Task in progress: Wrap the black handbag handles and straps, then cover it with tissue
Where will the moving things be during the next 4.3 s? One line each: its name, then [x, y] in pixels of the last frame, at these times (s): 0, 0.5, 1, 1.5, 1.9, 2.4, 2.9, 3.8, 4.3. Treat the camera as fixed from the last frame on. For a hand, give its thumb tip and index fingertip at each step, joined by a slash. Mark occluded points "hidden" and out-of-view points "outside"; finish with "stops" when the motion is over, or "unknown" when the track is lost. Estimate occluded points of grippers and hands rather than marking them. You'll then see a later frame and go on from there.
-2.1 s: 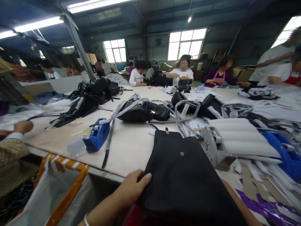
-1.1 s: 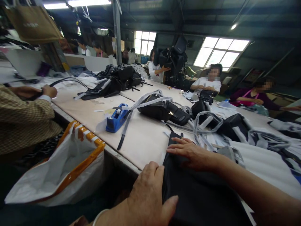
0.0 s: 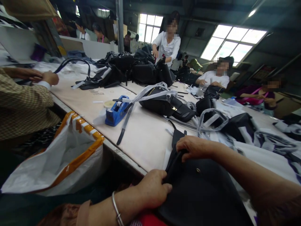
black handbag with gold clasp: [200, 188] [195, 184] [201, 191] [210, 197] [213, 196] [221, 200] [218, 202] [197, 188] [197, 189]
left hand: [171, 187]/[170, 189] [169, 184]/[165, 187] [200, 190]/[192, 159] [230, 189]/[200, 169] [238, 171]/[222, 165] [228, 164]/[217, 163] [233, 190]/[230, 173] [198, 192]/[190, 159] [208, 180]/[202, 159]
right hand: [182, 162]/[179, 156] [173, 145]/[174, 145] [188, 141]/[184, 135] [245, 222]/[230, 208] [241, 223]/[233, 207] [256, 216]/[238, 210] [240, 213]/[228, 207] [202, 195]/[203, 169] [201, 191]/[203, 168]

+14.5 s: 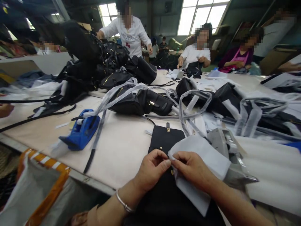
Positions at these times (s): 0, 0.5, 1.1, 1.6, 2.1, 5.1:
white tissue sheet: [200, 169] [196, 167] [194, 168] [198, 172] [198, 173] [191, 159]
left hand: [171, 163]/[168, 161] [168, 162]/[167, 158] [168, 163]/[168, 167] [164, 164]/[163, 168] [169, 167]/[168, 171] [167, 162]/[164, 166]
right hand: [171, 161]/[176, 170] [170, 165]/[177, 176] [170, 168]/[178, 178] [177, 167]/[178, 175] [175, 165]/[178, 174] unknown

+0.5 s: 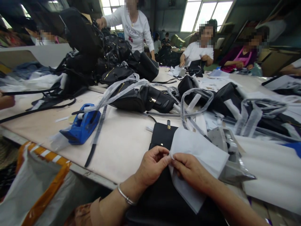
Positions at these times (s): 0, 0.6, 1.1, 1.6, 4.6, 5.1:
white tissue sheet: [198, 163] [197, 164] [200, 168] [200, 169] [193, 155] [192, 155]
left hand: [171, 158]/[170, 154] [170, 159]/[170, 163] [167, 159]/[166, 163] [171, 162]/[170, 166] [170, 158]/[166, 161] [164, 157]/[163, 160]
right hand: [172, 161]/[178, 171] [172, 163]/[179, 174] [180, 162]/[180, 170] [177, 161]/[179, 169] unknown

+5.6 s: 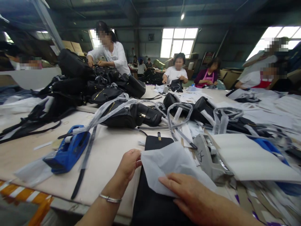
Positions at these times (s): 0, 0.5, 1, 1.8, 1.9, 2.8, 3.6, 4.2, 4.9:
white tissue sheet: [174, 168] [172, 169] [170, 168] [175, 163] [176, 164] [167, 170] [172, 166] [178, 176] [167, 176]
left hand: [143, 153]/[142, 155] [141, 148]/[140, 151] [139, 150]/[137, 153] [146, 144]/[148, 147] [147, 145]/[147, 147] [146, 147]/[148, 149] [172, 169]/[173, 163] [178, 183]/[177, 161] [157, 192]/[164, 173]
right hand: [181, 200]/[159, 183] [177, 212]/[158, 191] [181, 216]/[158, 207] [169, 209]/[151, 186] [166, 204]/[152, 186] [147, 203]/[136, 186] [171, 193]/[161, 182] [186, 159]/[186, 154] [166, 181]/[159, 158]

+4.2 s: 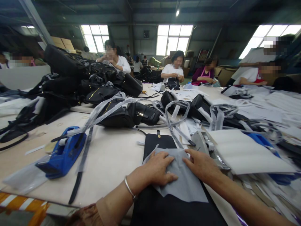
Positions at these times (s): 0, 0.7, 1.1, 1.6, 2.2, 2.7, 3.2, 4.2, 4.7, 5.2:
white tissue sheet: [178, 174] [167, 174] [169, 176] [169, 177] [170, 179] [172, 174] [176, 171] [174, 165] stops
left hand: [178, 181]/[176, 159] [158, 191]/[164, 171] [144, 202]/[148, 190] [227, 211]/[213, 180] [174, 153]/[168, 149] [175, 173]/[166, 154] [177, 175]/[167, 156] [176, 178]/[167, 156] [173, 174]/[167, 155] unknown
right hand: [186, 157]/[185, 152] [166, 180]/[159, 157] [165, 188]/[154, 165] unknown

